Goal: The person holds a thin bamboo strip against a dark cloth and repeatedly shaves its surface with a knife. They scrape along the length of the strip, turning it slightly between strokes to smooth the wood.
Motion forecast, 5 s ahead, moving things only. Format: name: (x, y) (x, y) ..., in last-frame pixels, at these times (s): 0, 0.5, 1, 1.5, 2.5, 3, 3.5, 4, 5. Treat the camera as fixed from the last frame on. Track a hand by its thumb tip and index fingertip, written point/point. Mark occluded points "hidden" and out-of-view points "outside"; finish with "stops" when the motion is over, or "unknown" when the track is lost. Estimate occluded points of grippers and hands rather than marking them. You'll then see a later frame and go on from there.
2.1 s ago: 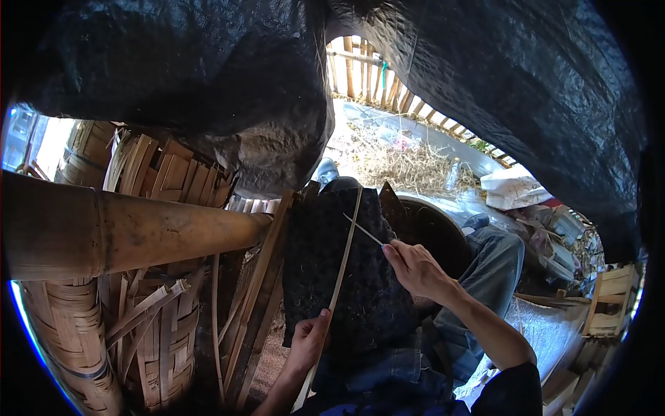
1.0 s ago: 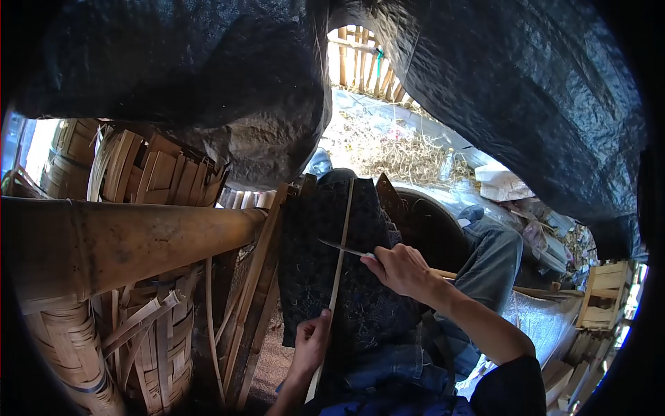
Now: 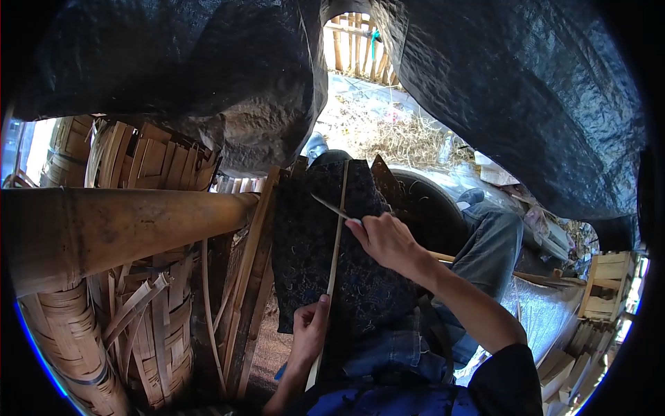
thin bamboo strip: (332, 275) (335, 277) (336, 280) (335, 274) (349, 269) (335, 265) stops
small knife with blue handle: (344, 215) (349, 207) (360, 190) (357, 185) (372, 221) (361, 223) (360, 177) (355, 212) (355, 211)
left hand: (324, 294)/(324, 325) (326, 295)/(327, 326) (327, 298)/(324, 329) (324, 296)/(323, 327) (340, 299)/(327, 322) (334, 285)/(326, 305) stops
right hand: (351, 224)/(373, 238) (351, 213)/(373, 226) (362, 201)/(378, 211) (364, 196)/(366, 187) (379, 227)/(398, 237) (363, 228)/(384, 240) (364, 182)/(379, 202) (355, 216)/(377, 228) (358, 216)/(379, 226)

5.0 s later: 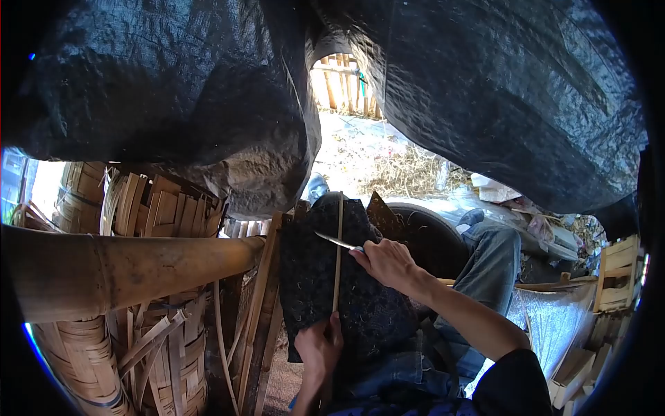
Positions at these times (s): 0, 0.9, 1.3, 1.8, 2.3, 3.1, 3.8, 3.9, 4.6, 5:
small knife with blue handle: (351, 248) (358, 255) (349, 222) (345, 235) (345, 289) (356, 286) (349, 273) stops
left hand: (333, 314)/(330, 332) (330, 319)/(329, 340) (328, 321)/(329, 340) (327, 314)/(328, 337) (326, 307)/(325, 333) (326, 313)/(328, 340) (328, 318)/(329, 344) (325, 320)/(331, 345) (327, 323)/(335, 345) (324, 327)/(332, 350)
right hand: (354, 252)/(374, 259) (360, 260)/(380, 268) (354, 226)/(372, 245) (354, 241)/(368, 253) (349, 295)/(375, 299) (363, 293)/(385, 300) (355, 280)/(377, 285) (354, 283)/(374, 287) (354, 276)/(376, 284) (355, 277)/(376, 287)

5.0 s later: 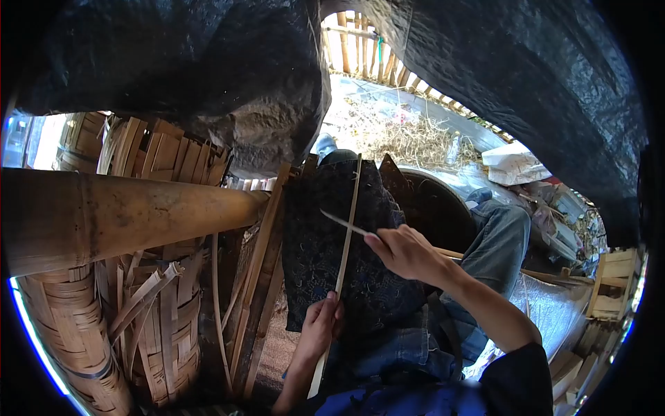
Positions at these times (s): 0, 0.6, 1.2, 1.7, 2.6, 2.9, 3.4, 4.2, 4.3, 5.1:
thin bamboo strip: (341, 275) (339, 278) (336, 281) (339, 271) (340, 270) (336, 275) (337, 271) (352, 263) (352, 261) (341, 265)
small knife with blue handle: (361, 231) (363, 201) (361, 206) (391, 190) (361, 214) (359, 204) (395, 163) (380, 204) (377, 222) (370, 240)
left hand: (330, 291)/(337, 317) (327, 293)/(332, 320) (323, 295)/(327, 323) (327, 287)/(333, 313) (329, 286)/(330, 313) (324, 291)/(325, 317) (325, 289)/(330, 317) (350, 293)/(344, 308) (348, 292)/(341, 307) (337, 286)/(341, 308)
right hand: (368, 237)/(388, 251) (375, 220)/(377, 221) (370, 214)/(386, 229) (393, 192)/(406, 210) (367, 219)/(382, 229) (367, 212)/(382, 224) (392, 157)/(400, 182) (383, 211)/(399, 228) (383, 224)/(401, 241) (376, 244)/(392, 256)

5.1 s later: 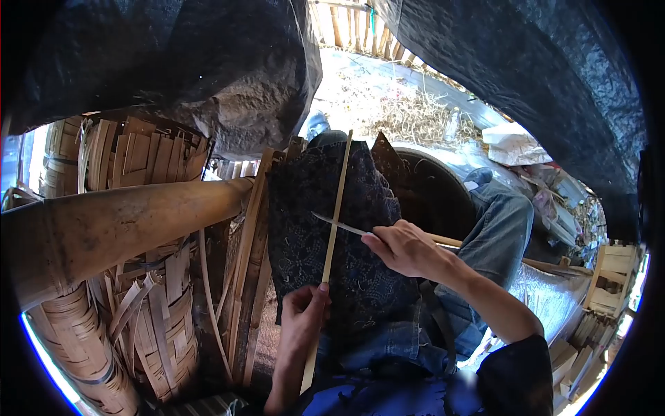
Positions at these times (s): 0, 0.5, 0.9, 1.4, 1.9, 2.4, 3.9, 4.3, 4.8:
thin bamboo strip: (328, 260) (335, 272) (336, 272) (334, 265) (336, 251) (335, 261) (339, 252) (331, 247) (332, 252)
small knife with blue handle: (359, 232) (365, 238) (361, 230) (360, 212) (359, 203) (364, 238) (360, 247) (351, 258) (334, 239)
left hand: (324, 284)/(329, 305) (330, 290)/(337, 312) (332, 287)/(337, 306) (329, 289)/(336, 309) (328, 287)/(335, 309) (333, 290)/(331, 310) (328, 271)/(341, 296) (319, 259)/(332, 282) (323, 261)/(332, 284)
right hand: (366, 237)/(384, 249) (369, 245)/(393, 252) (365, 238)/(386, 248) (364, 221)/(385, 232) (368, 208)/(378, 211) (373, 238)/(390, 244) (370, 258)/(390, 262) (355, 268)/(384, 269) (338, 252)/(364, 255)

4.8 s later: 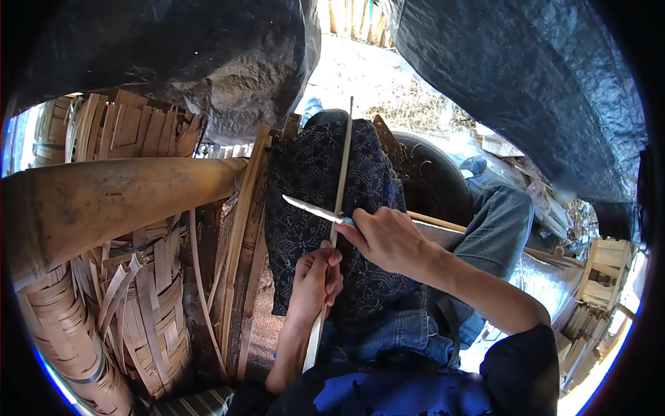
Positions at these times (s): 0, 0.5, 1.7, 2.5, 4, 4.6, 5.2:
small knife with blue handle: (336, 217) (346, 217) (354, 178) (337, 172) (353, 182) (354, 135) (355, 124)
left hand: (324, 241)/(335, 265) (325, 241)/(336, 266) (315, 243)/(327, 268) (320, 245)/(331, 269) (311, 249)/(323, 273) (317, 251)/(328, 275) (312, 251)/(323, 272)
right hand: (340, 231)/(367, 235) (350, 230)/(379, 238) (361, 187)/(379, 203) (344, 184)/(368, 196) (365, 188)/(384, 200) (357, 143)/(374, 157) (357, 127)/(371, 148)

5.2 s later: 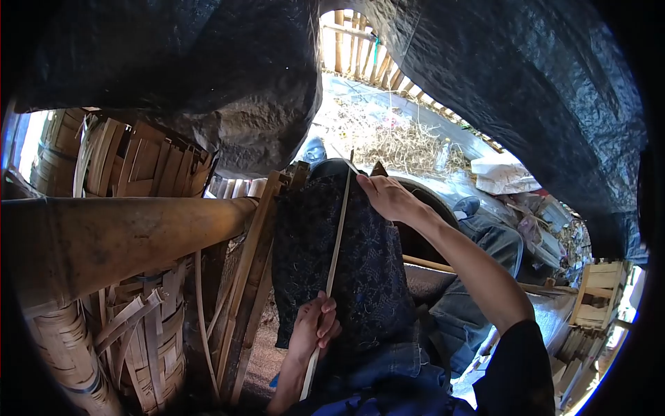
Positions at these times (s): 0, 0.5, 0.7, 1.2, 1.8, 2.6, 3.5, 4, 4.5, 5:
thin bamboo strip: (331, 274) (331, 273) (336, 279) (335, 276) (336, 275) (335, 276) (332, 276) (332, 278) (347, 281) (334, 277)
small knife with blue handle: (359, 175) (353, 244) (354, 210) (354, 191) (345, 209) (347, 191) (354, 185) (361, 192) (376, 218) (360, 241)
left hand: (317, 292)/(327, 312) (319, 290)/(329, 309) (324, 296)/(333, 316) (322, 294)/(331, 314) (323, 293)/(334, 313) (321, 295)/(333, 313) (315, 297)/(328, 314) (317, 298)/(328, 317) (338, 300)/(348, 321) (329, 289)/(335, 309)
right hand: (361, 178)/(373, 197) (362, 252)/(384, 260) (360, 224)/(376, 232) (360, 199)/(378, 220) (352, 216)/(372, 234) (356, 203)/(369, 214) (358, 189)/(379, 214) (368, 199)/(380, 213) (387, 226)/(403, 232) (372, 251)/(388, 258)

